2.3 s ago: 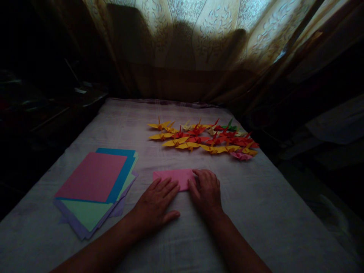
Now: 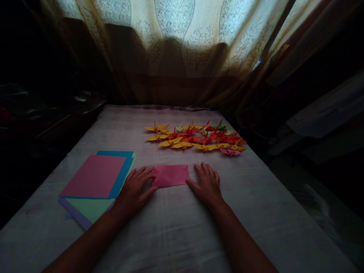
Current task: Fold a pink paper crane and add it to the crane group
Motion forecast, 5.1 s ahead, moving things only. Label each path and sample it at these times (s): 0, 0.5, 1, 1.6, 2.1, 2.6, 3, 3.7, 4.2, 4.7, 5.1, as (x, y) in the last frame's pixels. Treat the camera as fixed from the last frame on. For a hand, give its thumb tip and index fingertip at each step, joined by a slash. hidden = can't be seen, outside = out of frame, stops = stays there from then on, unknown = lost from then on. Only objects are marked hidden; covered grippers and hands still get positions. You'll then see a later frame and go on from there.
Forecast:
left hand: (154, 187)/(153, 176) (154, 189)/(158, 181) (157, 191)/(160, 195) (149, 187)/(156, 188) (158, 196)/(164, 191) (156, 188)/(161, 173) (169, 204)/(179, 193) (171, 213)/(177, 192) stops
right hand: (189, 178)/(195, 166) (190, 177)/(195, 166) (180, 186)/(172, 180) (187, 184)/(181, 185) (197, 193)/(183, 179) (186, 190)/(186, 191) (186, 189)/(186, 192) (189, 190)/(191, 194) (189, 189)/(192, 192) (192, 188)/(191, 188) (181, 190)/(187, 182)

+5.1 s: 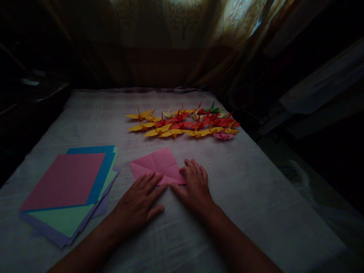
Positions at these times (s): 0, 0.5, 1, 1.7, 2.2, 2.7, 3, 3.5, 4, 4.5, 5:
pink origami paper sheet: (157, 168) (157, 168) (157, 168) (156, 169) (157, 170) (161, 165) (162, 164) (159, 166) (164, 173) stops
left hand: (163, 208)/(167, 185) (163, 208)/(167, 185) (163, 208)/(167, 185) (150, 213)/(157, 185) (131, 214)/(138, 187) (161, 197)/(163, 178) (157, 189)/(157, 175) (148, 184)/(150, 176) (145, 183)/(154, 177) (143, 183)/(152, 179) (147, 185)/(151, 182)
right hand: (172, 183)/(179, 174) (175, 183)/(181, 171) (181, 181)/(186, 161) (184, 180)/(187, 164) (184, 180)/(187, 164) (182, 181)/(179, 174) (181, 186)/(171, 181) (173, 171)/(170, 175) (175, 183)/(173, 185) (174, 173)/(177, 177) (174, 172)/(178, 177)

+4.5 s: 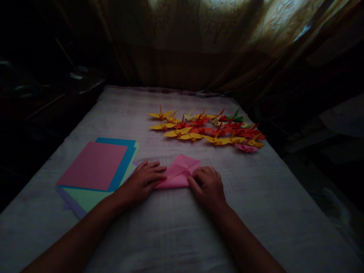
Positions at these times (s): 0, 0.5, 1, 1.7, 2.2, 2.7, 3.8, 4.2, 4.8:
left hand: (159, 180)/(167, 178) (162, 183)/(166, 181) (162, 184)/(167, 180) (162, 184)/(167, 180) (162, 184)/(170, 179) (163, 184)/(171, 181) (164, 186)/(170, 179) (149, 189)/(153, 189) (152, 191)/(151, 192)
right hand: (191, 176)/(193, 182) (190, 175)/(194, 181) (191, 174)/(190, 169) (189, 175)/(186, 168) (189, 175)/(185, 168) (196, 179)/(191, 167) (173, 196)/(177, 176) stops

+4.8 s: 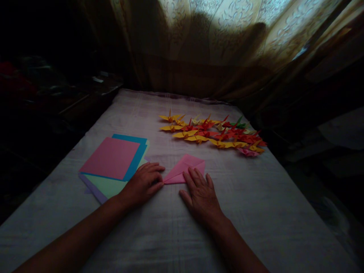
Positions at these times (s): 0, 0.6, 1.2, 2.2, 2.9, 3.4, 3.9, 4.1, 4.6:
left hand: (161, 183)/(160, 185) (158, 182)/(157, 185) (176, 207)/(180, 182) (169, 197)/(172, 178) (174, 200)/(179, 179) (174, 201)/(178, 179) (174, 200)/(179, 179) (174, 200)/(179, 179) (173, 196)/(178, 178)

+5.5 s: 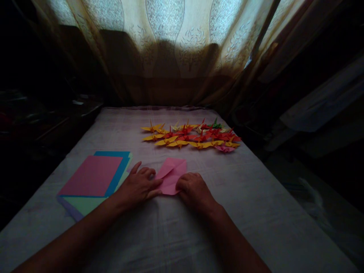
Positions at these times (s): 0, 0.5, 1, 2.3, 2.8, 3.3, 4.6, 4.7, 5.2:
left hand: (161, 192)/(162, 183) (158, 199)/(157, 176) (156, 194)/(158, 182) (170, 198)/(174, 189) stops
right hand: (181, 189)/(176, 190) (187, 185)/(184, 188) (189, 190)/(187, 191) (190, 186)/(191, 191) (193, 187)/(194, 192) (188, 194)/(181, 188) (181, 200)/(178, 192) (182, 200)/(179, 192) (198, 199)/(196, 190)

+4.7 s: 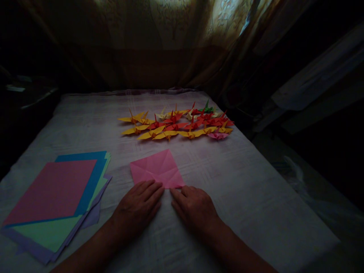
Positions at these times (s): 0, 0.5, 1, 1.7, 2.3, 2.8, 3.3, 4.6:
pink origami paper sheet: (157, 171) (157, 171) (157, 171) (157, 171) (156, 171) (156, 172) (156, 172) (163, 177)
left hand: (158, 202)/(164, 190) (158, 202)/(164, 190) (159, 202)/(165, 190) (159, 202)/(167, 190) (160, 201)/(167, 189) (160, 201)/(167, 189) (148, 210)/(154, 190) (159, 194)/(157, 180)
right hand: (175, 201)/(171, 192) (193, 198)/(189, 187) (183, 199)/(179, 188) (186, 183)/(187, 189) (179, 182)/(184, 174) (180, 188)/(177, 175) (176, 208)/(175, 183) (188, 169)/(179, 166)

